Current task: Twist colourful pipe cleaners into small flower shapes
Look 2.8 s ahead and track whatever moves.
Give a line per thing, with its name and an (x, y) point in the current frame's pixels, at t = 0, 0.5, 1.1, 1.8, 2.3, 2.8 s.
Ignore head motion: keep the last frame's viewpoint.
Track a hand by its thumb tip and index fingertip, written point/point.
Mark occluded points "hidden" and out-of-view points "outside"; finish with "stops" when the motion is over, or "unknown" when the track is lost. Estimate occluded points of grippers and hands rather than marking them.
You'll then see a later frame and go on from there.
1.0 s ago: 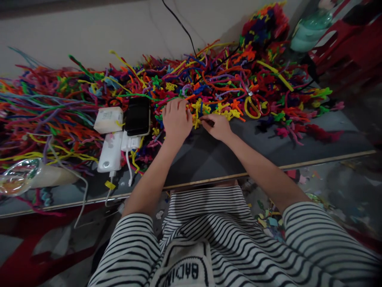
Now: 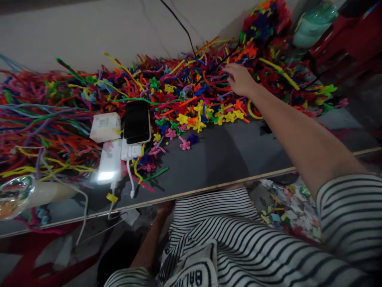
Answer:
right hand: (227, 78)/(221, 69) (230, 80)/(225, 76) (240, 70)/(238, 67) (222, 88)/(222, 86) (218, 79)/(215, 77) unknown

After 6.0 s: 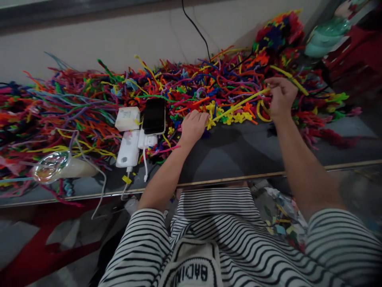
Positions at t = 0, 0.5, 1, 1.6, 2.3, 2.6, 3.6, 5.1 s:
long yellow pipe cleaner: (240, 104) (237, 112) (240, 112) (247, 117) (248, 118) (248, 118) (247, 120) (242, 114)
dark purple pipe cleaner flower: (206, 134) (206, 134) (206, 134) (205, 157) hidden hidden hidden hidden
left hand: (209, 116)/(207, 117) (210, 125)/(208, 124) (206, 119)/(204, 123) (202, 162)/(208, 157) (201, 114)/(200, 104) (192, 138)/(191, 132) (209, 110)/(208, 110) (207, 118)/(210, 125)
right hand: (273, 87)/(260, 81) (265, 91)/(256, 97) (211, 127)/(208, 128) (223, 115)/(218, 110) (222, 116)/(216, 112) (222, 116)/(216, 114) (219, 120)/(212, 116) (214, 117)/(211, 117)

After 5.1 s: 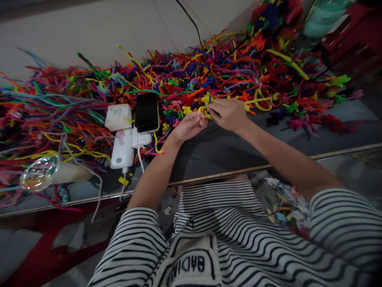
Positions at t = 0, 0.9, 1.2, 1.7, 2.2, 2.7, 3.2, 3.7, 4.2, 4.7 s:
long yellow pipe cleaner: (239, 104) (238, 126) (240, 127) (244, 130) (245, 129) (245, 127) (239, 121) (241, 122) stops
left hand: (202, 111)/(206, 118) (204, 117)/(207, 120) (205, 117)/(209, 116) (207, 119)/(209, 117) (201, 115)/(207, 111) (205, 118)/(208, 118) (203, 115)/(201, 122) (206, 119)/(206, 119) (207, 115)/(204, 121) (208, 118)/(206, 120)
right hand: (209, 110)/(206, 110) (205, 117)/(204, 120) (205, 114)/(207, 118) (206, 116)/(208, 119) (206, 116)/(212, 119) (207, 121)/(212, 123) (208, 122)/(209, 122) (209, 121)/(212, 124) (206, 119)/(210, 122) (204, 121)/(209, 123)

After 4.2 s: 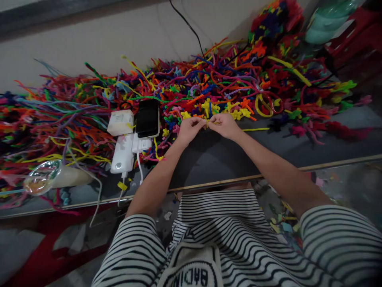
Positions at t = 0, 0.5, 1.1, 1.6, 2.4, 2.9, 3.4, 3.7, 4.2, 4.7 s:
left hand: (206, 120)/(204, 127) (208, 124)/(206, 126) (207, 124)/(205, 123) (206, 117)/(205, 119) (206, 117)/(204, 122) (209, 118)/(205, 125) (210, 121)/(205, 128) (209, 119)/(206, 125) stops

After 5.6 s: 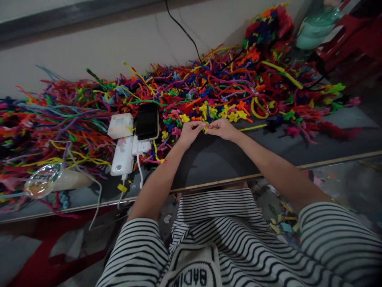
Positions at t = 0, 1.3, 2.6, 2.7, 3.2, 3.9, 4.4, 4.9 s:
long yellow pipe cleaner: (239, 130) (238, 127) (229, 114) (230, 114) (225, 122) (226, 119) (226, 126) (226, 127)
left hand: (208, 123)/(206, 127) (205, 124)/(204, 123) (205, 119)/(204, 126) (208, 122)/(206, 128) (209, 123)/(207, 129) (204, 122)/(206, 122) (205, 131)/(210, 130) (207, 134)/(204, 137)
right hand: (203, 133)/(206, 134) (208, 127)/(204, 128) (215, 116)/(213, 117) (215, 114)/(214, 115) (209, 121)/(206, 125) (207, 125)/(209, 127) (210, 134)/(212, 136) (207, 135)/(207, 135)

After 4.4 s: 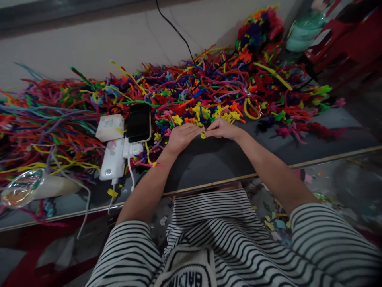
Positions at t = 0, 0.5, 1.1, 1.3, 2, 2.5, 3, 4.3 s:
left hand: (198, 133)/(204, 132) (200, 135)/(197, 139) (201, 128)/(200, 128) (201, 131)/(201, 130) (199, 129)/(198, 134) (201, 128)/(199, 135) (200, 128)/(199, 132) (200, 127)/(200, 128)

